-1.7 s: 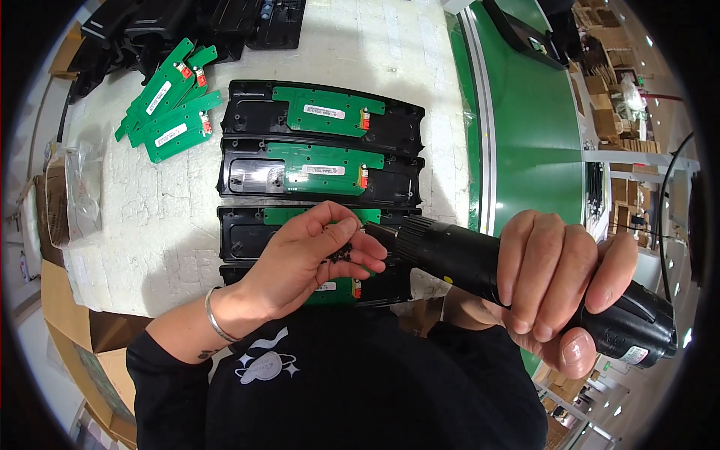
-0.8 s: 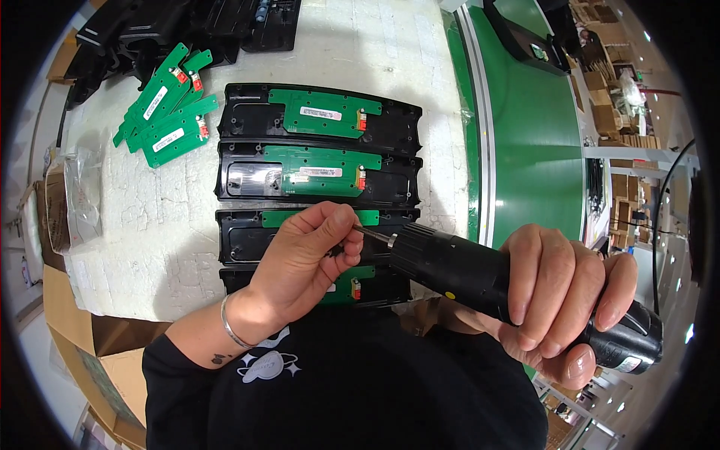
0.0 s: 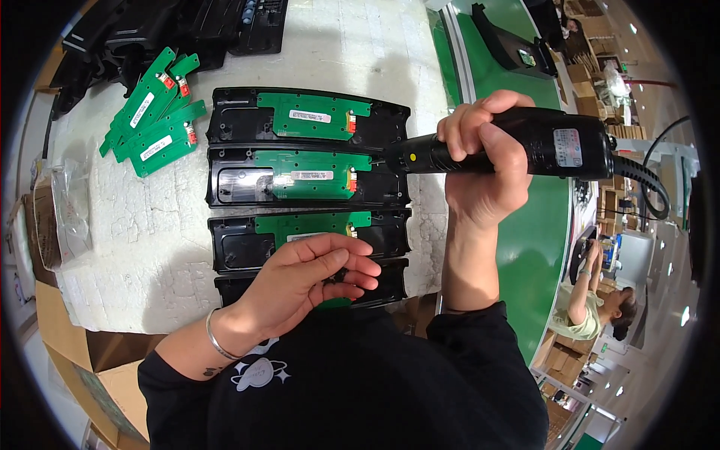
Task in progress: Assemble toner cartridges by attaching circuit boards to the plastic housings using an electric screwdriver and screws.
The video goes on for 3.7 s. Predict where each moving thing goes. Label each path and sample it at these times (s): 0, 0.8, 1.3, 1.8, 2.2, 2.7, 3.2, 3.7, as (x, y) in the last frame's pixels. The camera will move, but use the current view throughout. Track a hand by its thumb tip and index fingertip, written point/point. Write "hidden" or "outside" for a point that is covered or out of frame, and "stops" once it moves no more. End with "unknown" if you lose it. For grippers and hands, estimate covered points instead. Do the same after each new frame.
black electric screwdriver: (501, 146) (525, 163) (511, 304) (469, 315) (433, 178) (419, 172) (461, 327) (438, 341)
handful of small black screws: (339, 274) hidden hidden (310, 265) (322, 283) (285, 260) hidden hidden
left hand: (342, 248)/(370, 247) (329, 243)/(343, 233) (323, 228)/(340, 228) (304, 227)/(333, 233) (322, 252)/(352, 252) (313, 255)/(322, 251) (288, 242)/(301, 231) (278, 245)/(296, 248)
right hand: (489, 126)/(494, 99) (485, 161)/(507, 134) (547, 390)/(592, 338) (502, 399)/(566, 355) (409, 178)/(407, 118) (364, 171)/(364, 128) (521, 425)/(591, 364) (488, 442)/(561, 388)

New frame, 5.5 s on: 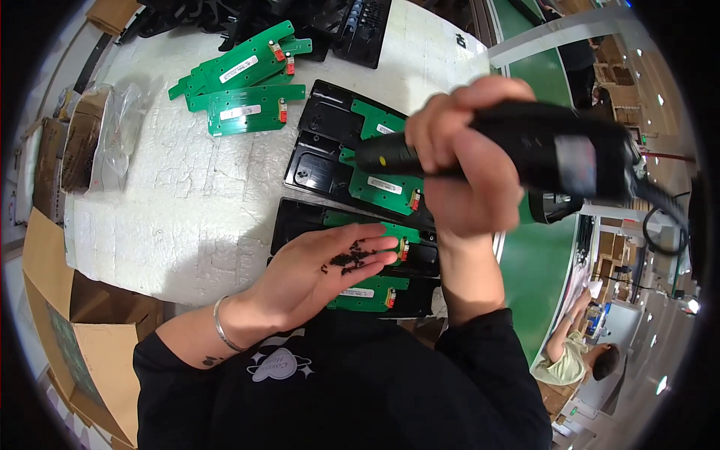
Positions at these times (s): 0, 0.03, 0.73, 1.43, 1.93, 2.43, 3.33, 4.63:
black electric screwdriver: (492, 152) (486, 139) (451, 98) (495, 348) (502, 354) (488, 276) (475, 258) (486, 231)
handful of small black screws: (350, 258) (347, 260) (318, 244) (351, 295) (334, 291) (362, 320) hidden (351, 298)
left hand: (353, 217)/(388, 234) (351, 220)/(384, 234) (346, 245)/(362, 242) (354, 264)/(370, 269) (361, 286)/(366, 293) (368, 298)/(393, 299) (357, 287)/(371, 285) (377, 295)/(386, 305)
right hand: (482, 155)/(490, 99) (469, 135)/(469, 83) (392, 100)/(393, 72) (518, 428)/(564, 395) (537, 415)/(572, 381) (488, 279)/(499, 225) (443, 248)/(453, 210) (466, 222)/(467, 183)

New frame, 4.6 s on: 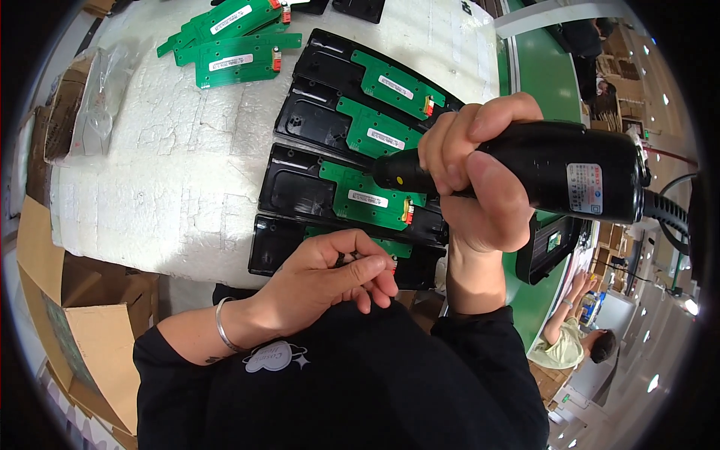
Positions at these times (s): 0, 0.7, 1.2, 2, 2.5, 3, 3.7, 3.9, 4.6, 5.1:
black electric screwdriver: (506, 169) (539, 311) (528, 303) (530, 318) (528, 329) (512, 261) (505, 269) (511, 249) (462, 193) (504, 246)
handful of small black screws: (347, 260) (365, 275) (378, 285) (362, 270) (351, 260) (369, 300) (362, 300) (360, 300) (332, 295) (317, 279)
left hand: (376, 257)/(387, 269) (352, 226)/(366, 223) (376, 246)/(405, 256) (374, 241)/(395, 239) (382, 252)/(387, 263) (382, 270)/(404, 282) (382, 269)/(395, 285) (374, 263)/(393, 289) (355, 258)/(387, 276) (326, 220)/(366, 221)
right hand: (484, 156)/(482, 114) (575, 395)/(615, 351) (545, 358)/(579, 311) (567, 379)/(599, 346) (558, 392)/(590, 360) (507, 276)/(528, 229) (473, 286)/(499, 236) (511, 268)/(527, 198) (445, 185)/(435, 114) (563, 289)/(592, 216)

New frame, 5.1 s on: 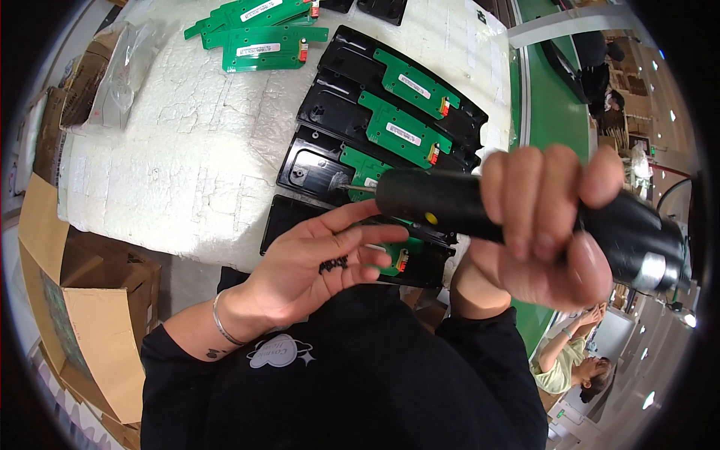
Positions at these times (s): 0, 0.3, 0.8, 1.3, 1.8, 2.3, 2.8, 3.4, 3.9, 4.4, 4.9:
black electric screwdriver: (529, 216) (543, 269) (547, 273) (537, 300) (500, 141) (485, 117) (553, 286) (511, 226) (498, 224) (528, 247) (552, 318)
handful of small black screws: (333, 264) (337, 241) (342, 245) (348, 249) hidden hidden hidden (365, 272) (349, 263) (351, 244) hidden
left hand: (347, 205)/(384, 211) (344, 197)/(372, 195) (356, 200)/(371, 198) (359, 199)/(386, 210) (371, 238)/(395, 236) (380, 247)/(389, 246) (347, 207)/(366, 209) (368, 237)/(400, 247) (385, 266)/(393, 273) (384, 244)/(397, 243) (399, 225)/(412, 228)
right hand: (583, 257)/(605, 186) (594, 338)/(628, 280) (592, 347)/(629, 296) (572, 396)/(610, 347) (495, 130)/(481, 72) (443, 107)/(436, 61) (597, 383)/(646, 328) (514, 243)/(528, 177) (469, 242)/(490, 181) (533, 290)/(575, 236) (582, 397)/(614, 364)

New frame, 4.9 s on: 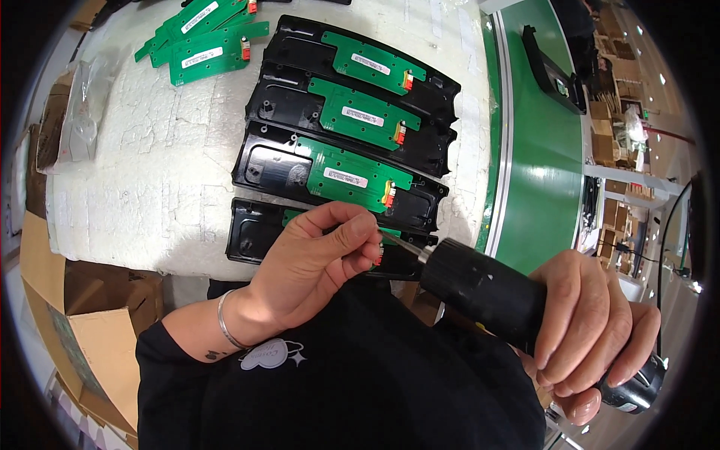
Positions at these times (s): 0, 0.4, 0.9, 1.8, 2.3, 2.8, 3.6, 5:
black electric screwdriver: (538, 317) (531, 305) (519, 200) (544, 304) (545, 244) (518, 159) (545, 310) (539, 301)
handful of small black screws: hidden hidden hidden hidden (380, 253) (375, 274) hidden (349, 251)
left hand: (355, 219)/(371, 220) (359, 229)/(380, 232) (388, 268)/(410, 268) (362, 212)/(377, 221) (376, 207)/(411, 217) (389, 249)/(409, 258) (370, 221)/(385, 228) (379, 252)/(390, 246)
right hand: (572, 415)/(614, 374) (579, 390)/(613, 346) (515, 203)/(533, 160) (587, 395)/(624, 350) (564, 282)/(599, 233) (516, 155)/(511, 111) (577, 404)/(620, 360) (573, 367)/(606, 330)

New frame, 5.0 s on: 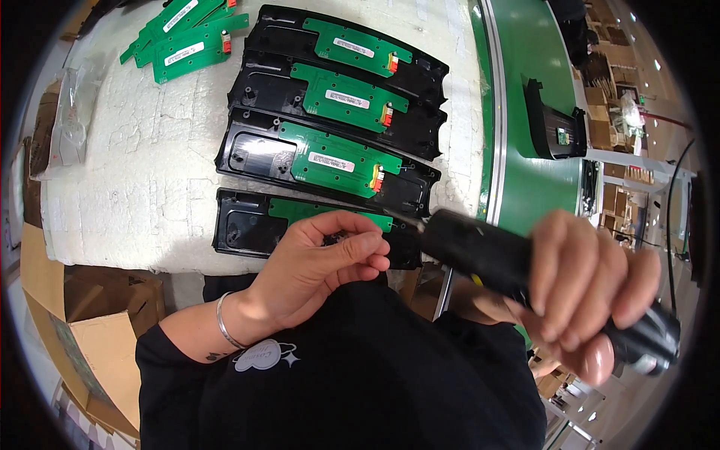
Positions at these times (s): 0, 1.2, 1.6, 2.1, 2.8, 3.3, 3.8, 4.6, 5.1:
black electric screwdriver: (542, 281) (550, 168) (547, 137) (538, 110) (552, 291) (535, 310) (524, 317) (499, 244) (527, 314)
handful of small black screws: (336, 237) (368, 262) (361, 245) (351, 222) hidden hidden hidden (331, 266) hidden
left hand: (368, 238)/(380, 231) (389, 241)/(408, 249) (390, 231)/(403, 248) (379, 219)/(396, 217) (367, 227)/(379, 240) (363, 243)/(368, 242) (359, 235)/(374, 238) (367, 272)/(380, 266) (349, 234)/(363, 231)
right hand: (583, 356)/(619, 312) (549, 162)/(560, 122) (531, 120)/(540, 88) (522, 98)/(513, 71) (571, 366)/(613, 323) (563, 392)/(603, 348) (545, 401)/(592, 362) (468, 258)/(490, 204) (568, 407)/(609, 359)

